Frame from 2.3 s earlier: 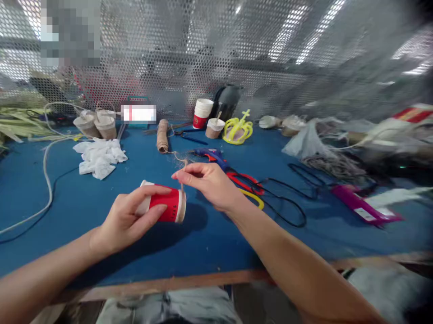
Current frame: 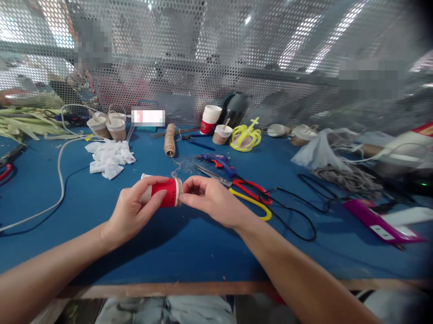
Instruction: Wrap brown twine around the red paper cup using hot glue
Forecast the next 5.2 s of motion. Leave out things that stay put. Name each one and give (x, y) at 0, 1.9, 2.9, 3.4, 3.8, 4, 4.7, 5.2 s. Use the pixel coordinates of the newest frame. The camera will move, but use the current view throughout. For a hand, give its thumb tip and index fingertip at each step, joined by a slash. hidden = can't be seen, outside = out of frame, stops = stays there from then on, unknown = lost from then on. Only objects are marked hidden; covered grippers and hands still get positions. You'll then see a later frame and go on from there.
blue hot glue gun: (219, 163) hidden (214, 188) (214, 190) (214, 192) (213, 193) (213, 191) (212, 187)
brown twine strand: (175, 172) (165, 168) stops

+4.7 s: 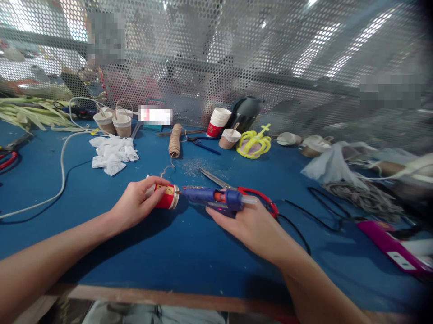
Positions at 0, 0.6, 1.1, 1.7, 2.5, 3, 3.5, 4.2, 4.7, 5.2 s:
blue hot glue gun: (216, 198) (215, 193) (215, 192) (218, 199) (215, 190) (217, 191) (219, 198) (218, 196) (218, 182) (223, 158)
left hand: (166, 188)/(170, 188) (164, 193)/(169, 190) (163, 194)/(169, 190) (165, 191)/(170, 188) (164, 198)/(171, 192) (164, 195)/(170, 191) stops
right hand: (210, 206)/(207, 213) (208, 201)/(207, 206) (209, 201)/(214, 210) (210, 210)/(212, 218) (209, 200)/(211, 208) (210, 203)/(210, 209) (212, 209)/(217, 220) (212, 207)/(218, 220) (210, 195)/(221, 205) (223, 158)/(222, 163)

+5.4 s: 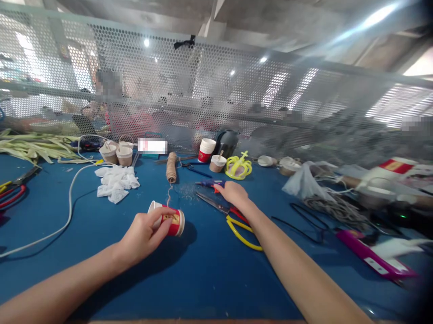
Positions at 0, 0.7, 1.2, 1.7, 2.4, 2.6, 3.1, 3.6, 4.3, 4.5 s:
red paper cup: (169, 220) (173, 227) (174, 232) (174, 234) (174, 235) (174, 235) (173, 232) (166, 219) stops
brown twine strand: (168, 193) (191, 196) (192, 201) (193, 203) (190, 202) (190, 202) (189, 198) (179, 196) (174, 196) (174, 197)
left hand: (169, 220)/(175, 216) (171, 220)/(175, 212) (174, 220)/(175, 217) (176, 223)/(177, 219) (174, 230)/(178, 224) (173, 231)/(179, 224) (171, 230)/(176, 222) (167, 216)/(169, 208) (167, 215)/(170, 208) (167, 220)/(172, 211)
right hand: (213, 182)/(213, 181) (186, 194)/(184, 197) (190, 199)/(191, 205) (189, 198)/(191, 206) (185, 203)/(186, 213) (183, 205)/(185, 215) (180, 207)/(185, 219) (188, 197)/(189, 211) (181, 221)/(184, 222) (181, 219)/(185, 222)

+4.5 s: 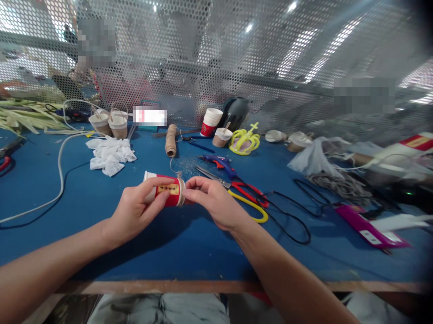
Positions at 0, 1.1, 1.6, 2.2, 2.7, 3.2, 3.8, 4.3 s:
red paper cup: (165, 191) (168, 198) (174, 213) (168, 198) (166, 197) stops
blue hot glue gun: (221, 163) (221, 163) (221, 163) (219, 161) (228, 158) (220, 189) (215, 192) (216, 193)
brown twine strand: (173, 168) (180, 173) (172, 171) (162, 167) stops
left hand: (165, 192)/(171, 184) (172, 191)/(175, 179) (177, 206)/(185, 200) (169, 193)/(173, 191) (167, 191)/(171, 188) (168, 187)/(169, 186) stops
right hand: (180, 192)/(185, 194) (188, 179)/(185, 183) (182, 180)/(169, 184) (219, 161)/(221, 160) (216, 170)/(216, 173) (207, 201)/(218, 209) (209, 201)/(214, 211) (210, 202)/(210, 209)

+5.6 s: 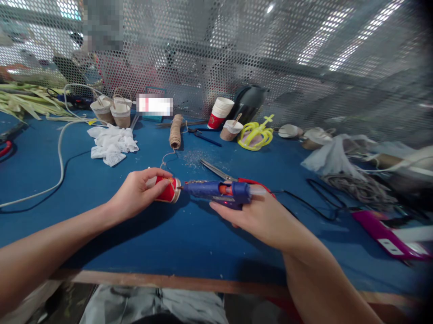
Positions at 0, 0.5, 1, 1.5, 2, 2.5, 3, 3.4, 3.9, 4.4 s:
blue hot glue gun: (223, 192) (223, 193) (222, 193) (221, 187) (220, 186) stops
right hand: (215, 201)/(217, 210) (214, 203)/(222, 211) (215, 203)/(219, 212) (216, 198)/(213, 205) (211, 195)/(217, 206) (209, 195)/(218, 205) (209, 195)/(216, 205) (211, 193)/(213, 199) (209, 195)/(212, 199) (209, 196)/(218, 205)

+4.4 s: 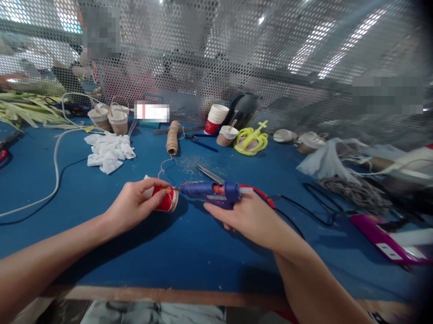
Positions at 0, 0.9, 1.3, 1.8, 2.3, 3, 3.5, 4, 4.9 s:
blue hot glue gun: (214, 191) (216, 193) (218, 197) (218, 200) (233, 186) (222, 192) (218, 194) (219, 195) (220, 198)
right hand: (205, 203)/(214, 213) (208, 206)/(216, 218) (212, 208)/(209, 215) (212, 209)/(215, 219) (214, 198)/(220, 209) (210, 203)/(219, 213) (209, 205)/(222, 219) (212, 207)/(221, 218) (212, 210)/(225, 223)

